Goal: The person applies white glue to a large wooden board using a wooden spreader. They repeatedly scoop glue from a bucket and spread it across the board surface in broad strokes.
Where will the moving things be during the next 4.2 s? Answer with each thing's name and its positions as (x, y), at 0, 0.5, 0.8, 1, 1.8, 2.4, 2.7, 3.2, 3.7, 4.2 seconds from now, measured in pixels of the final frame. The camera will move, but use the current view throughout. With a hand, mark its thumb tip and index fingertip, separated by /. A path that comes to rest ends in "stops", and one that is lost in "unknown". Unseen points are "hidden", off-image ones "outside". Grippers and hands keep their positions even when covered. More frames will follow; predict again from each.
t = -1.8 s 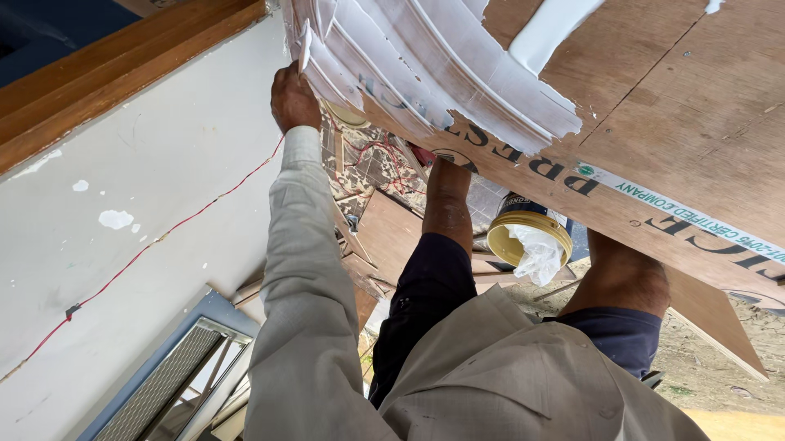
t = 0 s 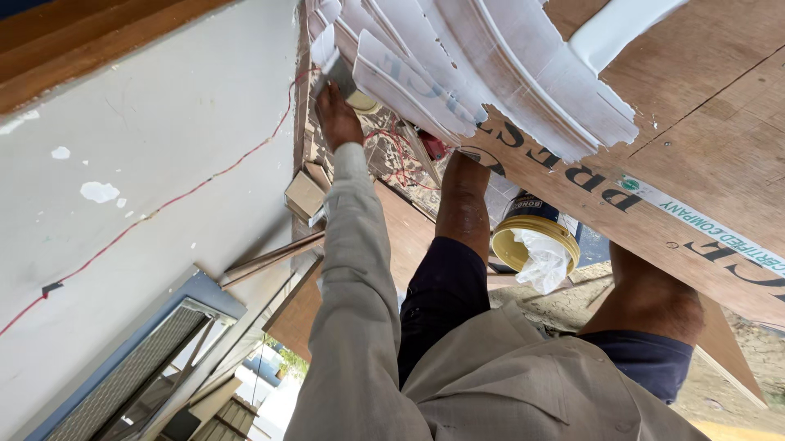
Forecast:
small orange glue spreader: (335, 74) (323, 26) (434, 63) outside outside outside outside outside outside outside
left hand: (341, 102)/(333, 79) (331, 51)/(325, 42) (423, 83)/(419, 78) outside outside outside outside outside outside outside

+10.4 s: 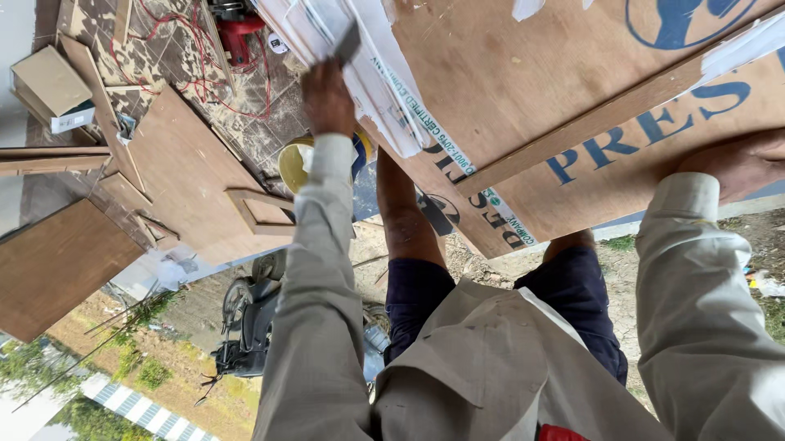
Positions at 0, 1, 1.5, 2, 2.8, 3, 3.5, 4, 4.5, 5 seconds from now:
small orange glue spreader: (345, 45) (452, 126) (428, 130) (412, 127) (450, 164) (487, 185) (499, 208) (488, 215) stops
long wooden stick with glue-coated end: (632, 104) (632, 104) (632, 104) (632, 104) (651, 120) (676, 108) (650, 164) (504, 176) (318, 260) (336, 264)
left hand: (343, 75)/(339, 60) (437, 123)/(444, 116) (415, 155)/(418, 138) (389, 135)/(389, 124) (454, 177)/(447, 171) (483, 184)/(477, 178) (552, 261)/(541, 226) (532, 260)/(527, 238) (361, 298)/(357, 289) (366, 334)/(359, 324)
right hand: outside outside outside outside (574, 169)/(597, 138) (598, 167)/(646, 135) (601, 186)/(637, 158) (589, 132)/(599, 92) (587, 129)/(604, 87) (334, 174)/(338, 162)

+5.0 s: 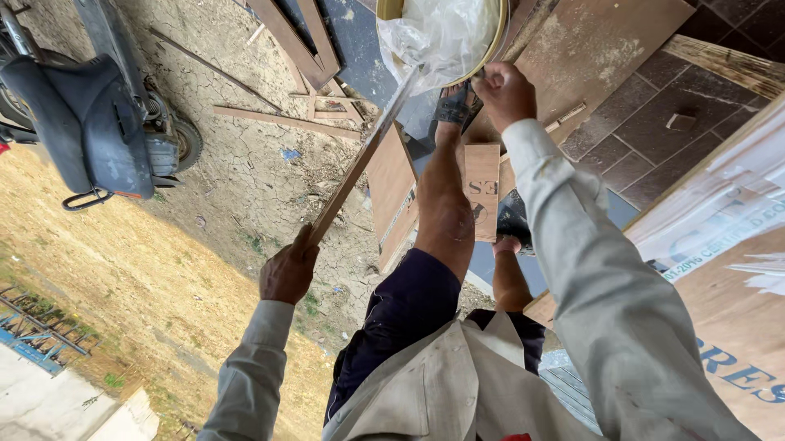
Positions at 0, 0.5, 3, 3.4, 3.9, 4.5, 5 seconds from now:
long wooden stick with glue-coated end: (364, 157) (361, 188) (401, 52) (412, 82) (447, 116) (419, 133) (376, 104)
clear plastic glue bag: (435, 37) (431, 65) hidden hidden hidden (448, 82) (448, 82)
left hand: (315, 249)/(307, 226) (290, 267)/(287, 242) (385, 70)/(381, 57) (381, 109)/(387, 82) (426, 157)/(422, 141) (393, 248)/(384, 224) (383, 236)/(372, 210)
right hand: (476, 80)/(488, 70) (449, 81)/(463, 52) unknown

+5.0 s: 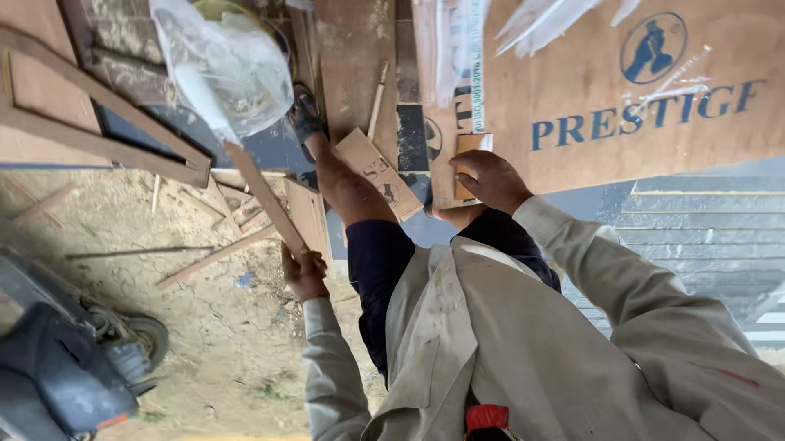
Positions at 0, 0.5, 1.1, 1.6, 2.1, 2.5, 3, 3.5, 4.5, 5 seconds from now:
small orange glue spreader: (471, 163) (471, 163) (471, 163) (471, 163) (471, 163) (471, 163) (475, 167) (478, 170) (463, 173) (593, 132)
long wooden stick with glue-coated end: (245, 165) (477, 63) (645, 136) (633, 173) (638, 175) (638, 177) (629, 182) (640, 179) (571, 164) (566, 108)
left hand: (304, 249)/(284, 237) (407, 198)/(390, 165) (572, 182)/(609, 142) (509, 191)/(511, 172) (435, 240)/(431, 227) (437, 180)/(420, 181) (442, 173)/(428, 171) (436, 170)/(431, 169) (422, 173)/(416, 173) (503, 131)/(501, 119)
right hand: (459, 177)/(453, 162) (525, 225)/(526, 210) (575, 193)/(574, 186) (587, 184)/(600, 186) (578, 208)/(597, 210) (571, 216)/(587, 214) (586, 187)/(624, 184) (592, 202)/(637, 193) (550, 194)/(538, 189) (738, 162)/outside

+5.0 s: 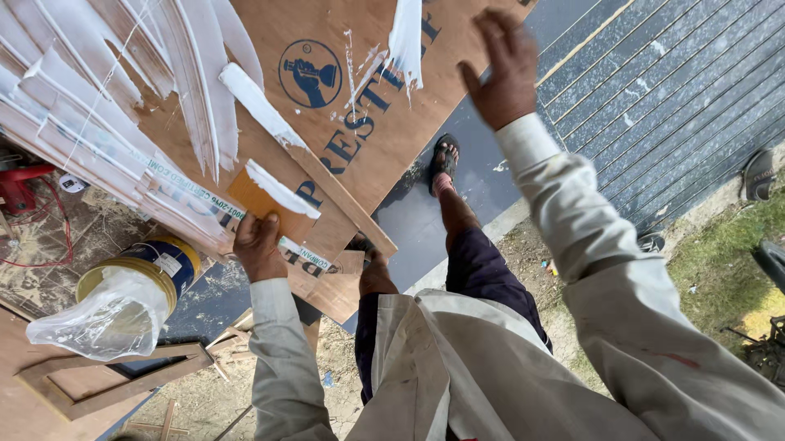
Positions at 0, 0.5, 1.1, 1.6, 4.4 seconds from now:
small orange glue spreader: (273, 201) (417, 7) (413, 89) outside outside
left hand: (274, 215)/(268, 206) (403, 47)/(396, 49) (404, 118)/(399, 124) (361, 8)/(356, 4) outside
right hand: (465, 69)/(480, 20) outside outside outside outside

